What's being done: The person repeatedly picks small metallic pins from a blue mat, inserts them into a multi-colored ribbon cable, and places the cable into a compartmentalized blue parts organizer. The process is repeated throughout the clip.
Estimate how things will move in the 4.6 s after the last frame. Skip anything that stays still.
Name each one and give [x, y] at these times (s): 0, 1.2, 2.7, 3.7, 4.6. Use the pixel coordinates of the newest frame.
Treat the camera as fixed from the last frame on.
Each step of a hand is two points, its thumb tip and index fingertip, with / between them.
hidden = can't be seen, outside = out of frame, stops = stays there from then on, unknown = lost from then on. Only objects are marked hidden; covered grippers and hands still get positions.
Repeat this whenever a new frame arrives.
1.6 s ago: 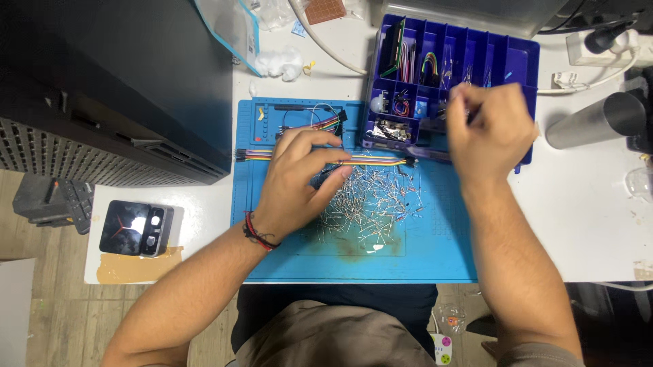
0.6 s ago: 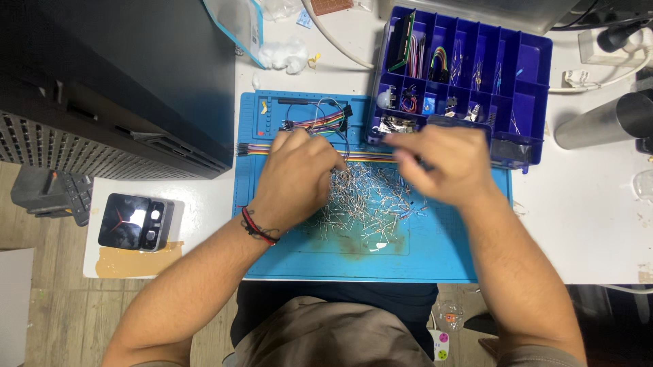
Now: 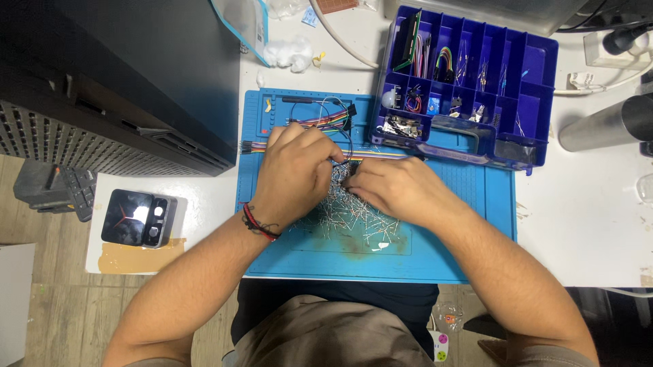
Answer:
small resistor with wire leads: [345, 179] [364, 174] stops
left hand: [322, 154]/[336, 163] [358, 177]/[369, 160] [359, 171]/[366, 169] [361, 177]/[366, 172] [359, 172]/[362, 169]
right hand: [353, 188]/[356, 188] [368, 169]/[366, 168] [368, 177]/[373, 178] [371, 175]/[374, 178] [374, 171]/[375, 176]

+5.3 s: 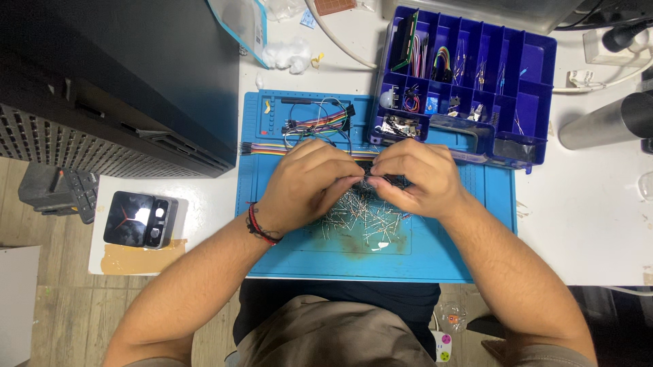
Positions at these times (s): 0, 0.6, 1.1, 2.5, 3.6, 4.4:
left hand: [356, 175]/[362, 172] [351, 169]/[366, 166] [356, 170]/[364, 167] [359, 176]/[363, 173] [357, 173]/[360, 169] [341, 173]/[365, 170]

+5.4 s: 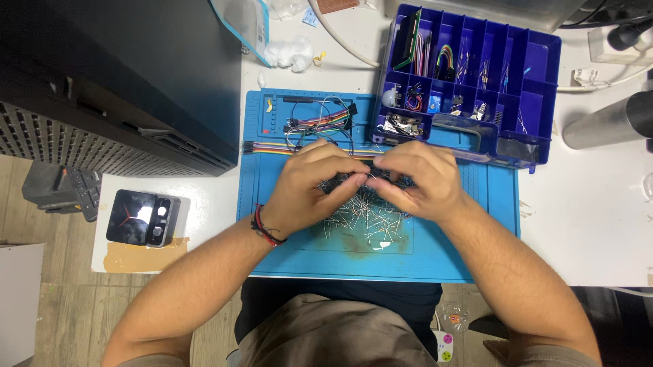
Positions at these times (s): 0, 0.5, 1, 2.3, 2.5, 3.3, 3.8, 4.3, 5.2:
small resistor with wire leads: [369, 175] [369, 172] [367, 170] [368, 172] [369, 176] [367, 170] [369, 168] [458, 89] hidden
left hand: [363, 176]/[368, 171] [363, 174]/[368, 167] [357, 170]/[363, 165] [361, 174]/[365, 168] [364, 177]/[366, 172] [351, 163]/[360, 162] [351, 159]/[360, 157] [357, 159]/[350, 123] [348, 196]/[356, 186]
right hand: [368, 174]/[373, 159] [373, 169]/[373, 169] [371, 165]/[372, 168] [368, 171]/[374, 172] [368, 173]/[374, 176] [371, 169]/[375, 174] [374, 169]/[378, 172] [466, 88]/[466, 98] [454, 113]/[435, 104]

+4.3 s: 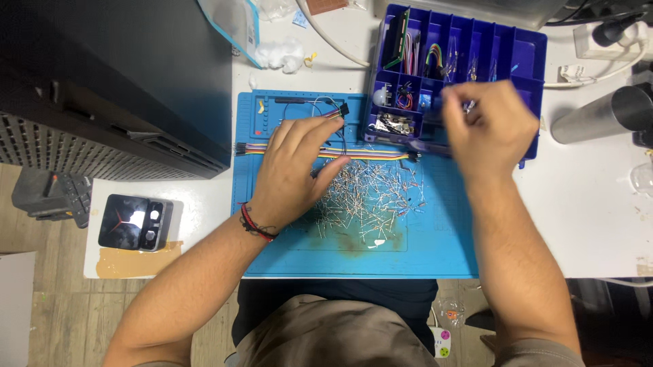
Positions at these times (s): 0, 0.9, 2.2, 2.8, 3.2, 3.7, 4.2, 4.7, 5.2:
left hand: [349, 158]/[341, 122] [342, 195]/[349, 185] [361, 196]/[353, 194] [354, 181]/[347, 182] [353, 175]/[353, 178] [358, 176]/[365, 171] [359, 175]/[361, 170] [351, 171]/[355, 170] [351, 170]/[355, 167]
right hand: [455, 85]/[455, 95] [444, 110]/[425, 102] [395, 147]/[381, 150] [371, 185]/[364, 164] [362, 175]/[364, 176] [366, 166]/[368, 171] [364, 164]/[369, 170] [368, 160]/[365, 163] [361, 170]/[366, 166]

